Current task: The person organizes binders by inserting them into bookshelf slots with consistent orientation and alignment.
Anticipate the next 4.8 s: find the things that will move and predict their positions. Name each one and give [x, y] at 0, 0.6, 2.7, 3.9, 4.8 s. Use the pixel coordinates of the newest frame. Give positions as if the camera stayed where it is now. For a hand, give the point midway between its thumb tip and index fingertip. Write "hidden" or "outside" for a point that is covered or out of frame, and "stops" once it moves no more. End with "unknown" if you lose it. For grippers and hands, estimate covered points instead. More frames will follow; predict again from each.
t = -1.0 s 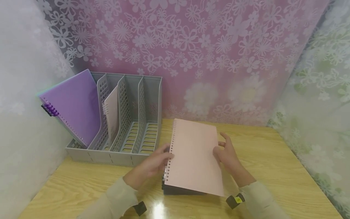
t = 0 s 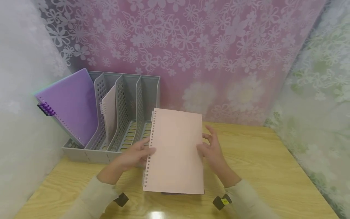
peach pink spiral binder: [175, 151] [158, 145] hidden [77, 100] [101, 102]
left hand: [161, 142] [142, 141] unknown
right hand: [205, 135] [187, 137] [153, 148] stops

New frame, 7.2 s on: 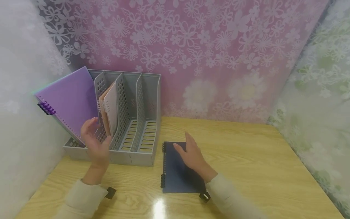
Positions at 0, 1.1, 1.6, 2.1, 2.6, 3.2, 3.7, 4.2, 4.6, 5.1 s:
navy blue spiral binder: [180, 168] [182, 166] [182, 166] [188, 167] [190, 164] [187, 156] [185, 153] [179, 149] [169, 147] [155, 136]
left hand: [108, 129] [176, 158] [172, 155] [170, 153] [171, 153] [173, 149] [172, 144] [165, 142] [155, 139] [139, 131]
right hand: [185, 138] [199, 143] [201, 144] [202, 145] [205, 147] [207, 141] [206, 137] [201, 131] [194, 130] [186, 129]

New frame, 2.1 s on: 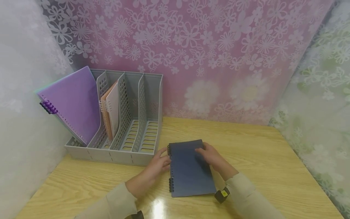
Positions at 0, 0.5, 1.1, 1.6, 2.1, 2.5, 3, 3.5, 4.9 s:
navy blue spiral binder: [190, 168] [192, 165] [190, 157] [188, 154] [182, 150] [172, 147] [158, 136] [131, 119] [124, 108]
left hand: [171, 154] [173, 153] [175, 150] [173, 145] [166, 143] [156, 140] [141, 131] [119, 121] [116, 123]
right hand: [203, 146] [206, 148] [209, 142] [208, 138] [203, 132] [196, 130] [188, 130] [172, 141] [157, 145]

